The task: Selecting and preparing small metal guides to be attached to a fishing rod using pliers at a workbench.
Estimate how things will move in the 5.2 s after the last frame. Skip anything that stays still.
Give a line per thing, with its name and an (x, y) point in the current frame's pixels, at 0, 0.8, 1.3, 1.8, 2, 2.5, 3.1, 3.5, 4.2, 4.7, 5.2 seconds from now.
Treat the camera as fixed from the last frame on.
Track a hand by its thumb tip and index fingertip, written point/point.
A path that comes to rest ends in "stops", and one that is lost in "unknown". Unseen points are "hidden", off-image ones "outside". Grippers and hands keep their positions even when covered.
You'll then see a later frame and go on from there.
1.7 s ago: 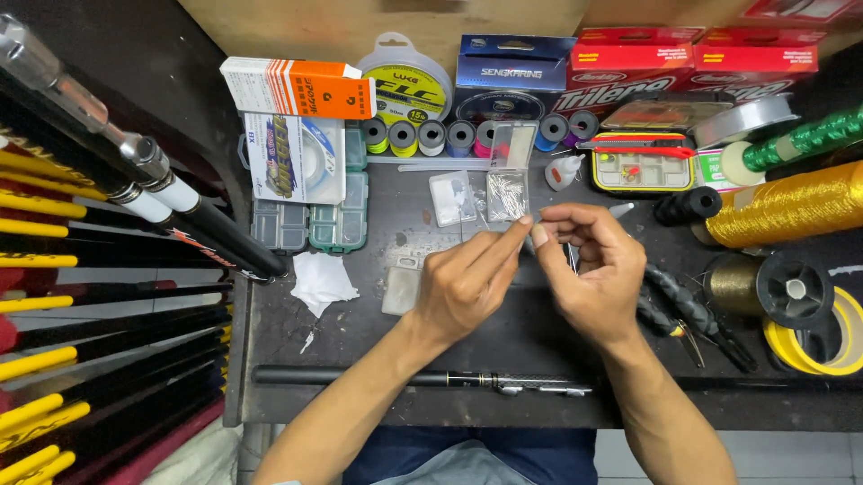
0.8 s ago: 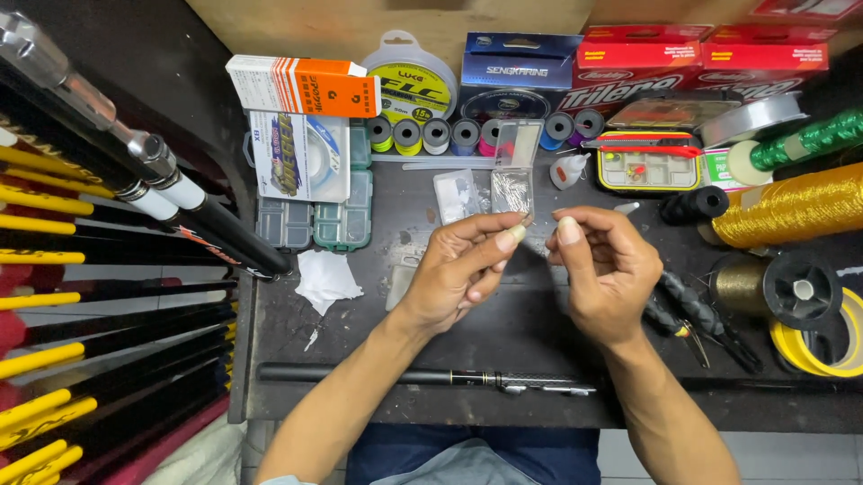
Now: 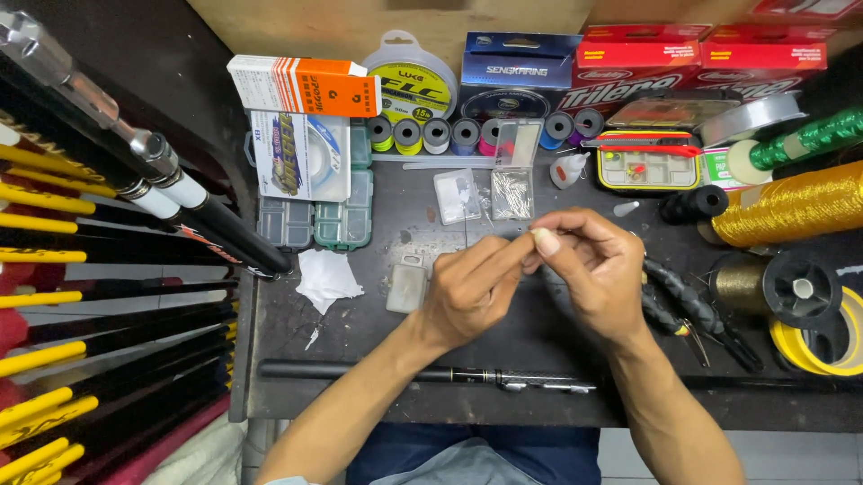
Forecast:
rusty pliers with black wrapped handles: (661, 286) (661, 286) (661, 286) (661, 286) (626, 301) (672, 407) outside outside outside outside outside
tiny metal rod guide: hidden hidden (521, 219) hidden hidden hidden (537, 408) (544, 402) (549, 418) (550, 425) (551, 432)
left hand: (518, 247)/(542, 232) (520, 247)/(538, 228) (507, 241)/(518, 220) (516, 250)/(519, 226) (514, 252)/(518, 229) (517, 350)/(517, 332) (514, 418)/(517, 411) (519, 420)/(527, 415) (526, 431)/(538, 444) (530, 442)/(547, 468) (530, 447)/(539, 462)
right hand: (543, 239)/(535, 223) (539, 227)/(535, 234) (584, 221)/(576, 221) (597, 289)/(631, 258) (609, 285)/(644, 252) (625, 339)/(664, 300) (592, 454)/(635, 458) (593, 455)/(610, 429) (674, 432)/outside (635, 460)/outside (631, 448)/outside

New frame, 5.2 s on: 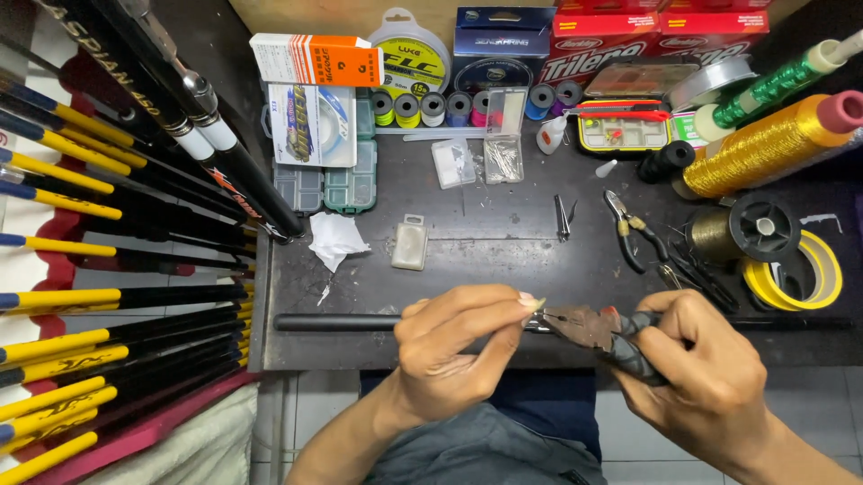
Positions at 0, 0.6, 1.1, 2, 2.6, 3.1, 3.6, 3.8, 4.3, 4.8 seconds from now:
rusty pliers with black wrapped handles: (615, 335) (611, 353) (619, 374) (639, 383) (623, 346) (557, 289) (560, 287) (562, 283) (554, 258) (546, 141)
small translucent plastic case: (410, 242) (410, 242) (410, 242) (410, 242) (437, 250) (474, 261) (497, 268) (532, 238) (460, 230) (397, 223)
long thin metal needle: hidden hidden (508, 302) (499, 283) (496, 277) stops
left hand: (523, 307)/(530, 307) (520, 313)/(531, 315) (532, 326)/(544, 333) (513, 272)/(526, 271) (442, 246)/(417, 229) (485, 242)/(523, 228) (515, 243)/(522, 257) (536, 243)/(525, 231) (433, 224)/(419, 212) (515, 147)/(484, 97)
right hand: (613, 332)/(671, 372) (584, 370)/(617, 377) (587, 382)/(618, 392) (644, 379)/(611, 361) (622, 346)/(602, 341) (553, 306)/(548, 304) (558, 315)/(556, 304) (540, 298)/(551, 304) (544, 282)/(564, 266) (522, 179)/(576, 202)

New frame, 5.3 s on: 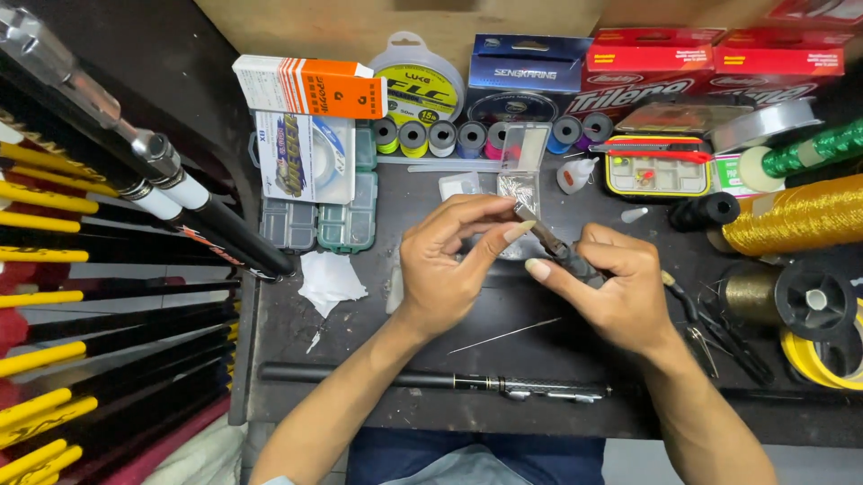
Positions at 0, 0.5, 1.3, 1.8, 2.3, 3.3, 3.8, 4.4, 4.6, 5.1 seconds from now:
rusty pliers with black wrapped handles: (564, 255) (543, 276) (565, 260) (562, 258) (560, 261) (564, 263) (596, 247) (584, 246) stops
left hand: (520, 229)/(510, 202) (504, 231)/(509, 225) (503, 226)/(503, 222) (502, 224)/(505, 217) (501, 228)/(501, 223) (501, 228)/(504, 224) (507, 238)/(510, 237) (488, 249)/(499, 246) (490, 248)/(501, 246) (495, 252)/(505, 250)
right hand: (535, 265)/(588, 293) (520, 296)/(564, 319) (544, 259)/(574, 281) (551, 251)/(575, 279) (536, 267)/(570, 290) (547, 266)/(580, 290) (570, 245)/(604, 274) (559, 244)/(595, 272) stops

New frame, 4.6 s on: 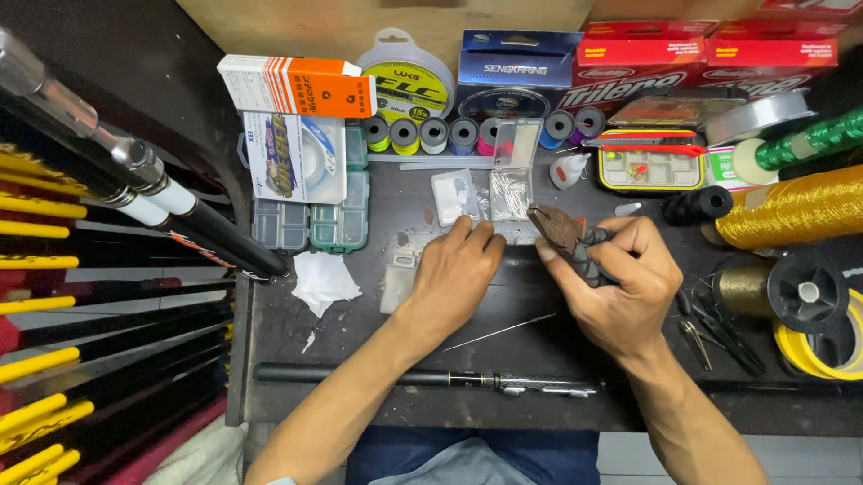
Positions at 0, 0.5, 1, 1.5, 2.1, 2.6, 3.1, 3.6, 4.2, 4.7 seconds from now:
rusty pliers with black wrapped handles: (576, 244) (575, 244) (570, 245) (569, 246) (567, 245) (567, 254) (569, 253) (652, 300) (669, 295) (668, 303)
long thin metal needle: (499, 333) (499, 333) (499, 333) (499, 333) (499, 333) (499, 333) (499, 333) (499, 333) (506, 315) (513, 297)
left hand: (485, 246)/(495, 244) (489, 250)/(499, 248) (502, 255)/(505, 253) (515, 253)/(509, 249) (515, 254)/(509, 250) (518, 256)/(503, 260) (521, 260)/(503, 266) (520, 258)/(498, 264) (525, 336)/(530, 308) (519, 305)/(523, 294)
right hand: (553, 243)/(588, 270) (550, 245)/(585, 269) (547, 246)/(585, 270) (544, 249)/(580, 271) (545, 249)/(581, 271) (544, 257)/(579, 285) (543, 260)/(585, 281) (639, 316)/(667, 316) (657, 301)/(678, 297) (564, 223)/(562, 220)

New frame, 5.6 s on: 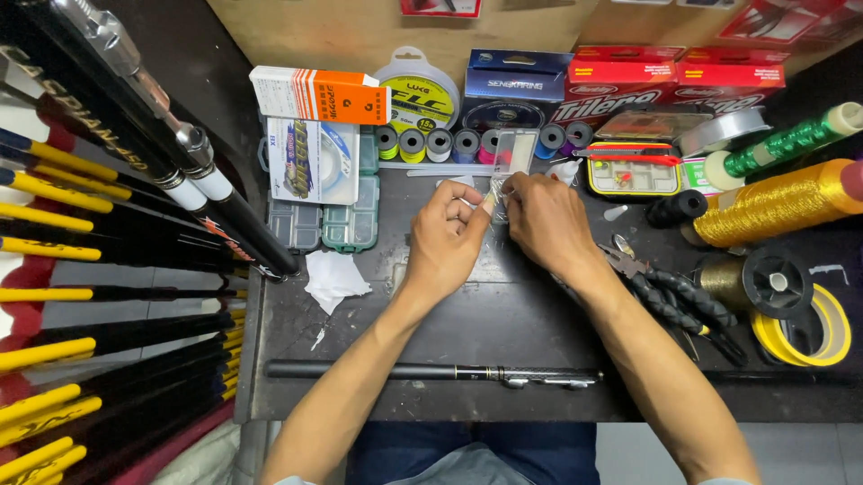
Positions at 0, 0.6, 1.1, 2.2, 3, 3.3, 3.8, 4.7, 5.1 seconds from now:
tiny metal rod guide: hidden hidden hidden (540, 209) (540, 217) (542, 218) (538, 227) hidden hidden
left hand: (486, 207)/(480, 204) (487, 208)/(482, 205) (490, 209)/(485, 206) (519, 227)/(521, 220) (525, 229)/(540, 214) (524, 231)/(542, 216) (523, 241)/(531, 223) (533, 248)/(552, 234) (521, 240)/(546, 225)
right hand: (513, 202)/(510, 196) (527, 189)/(516, 174) (521, 186)/(517, 180) (546, 213)/(546, 201) (545, 224)/(556, 213) (542, 224)/(557, 214) (573, 220)/(575, 210) (547, 243)/(544, 223) (547, 235)/(539, 227)

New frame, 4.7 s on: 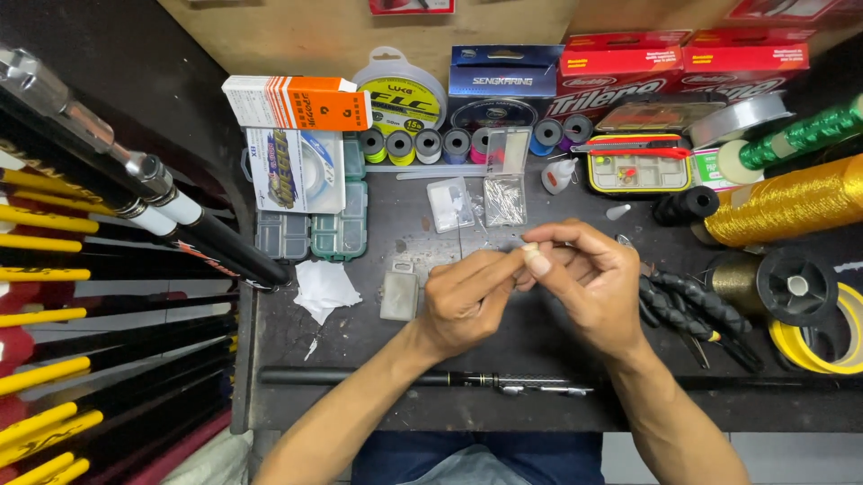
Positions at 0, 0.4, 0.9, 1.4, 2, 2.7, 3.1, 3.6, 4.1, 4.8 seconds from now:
rusty pliers with black wrapped handles: (657, 291) (657, 291) (657, 291) (657, 291) (656, 296) (641, 376) (599, 412) (602, 414) (605, 417) (612, 417)
tiny metal rod guide: hidden hidden hidden (511, 232) (508, 291) (503, 366) (517, 391) (523, 387) (528, 392) hidden
left hand: (516, 264)/(533, 251) (501, 256)/(524, 242) (514, 262)/(530, 246) (498, 245)/(509, 229) (511, 291)/(512, 272) (490, 380)/(489, 368) (504, 403)/(499, 394) (507, 407)/(506, 399) (511, 411)/(511, 400) (499, 406)/(513, 407)
right hand: (532, 257)/(529, 235) (530, 250)/(523, 240) (527, 250)/(522, 254) (544, 236)/(535, 242) (631, 315)/(655, 264) (620, 385)/(673, 386) (579, 429)/(622, 432) (585, 436)/(642, 441) (589, 440)/(639, 441) (615, 421)/(665, 441)

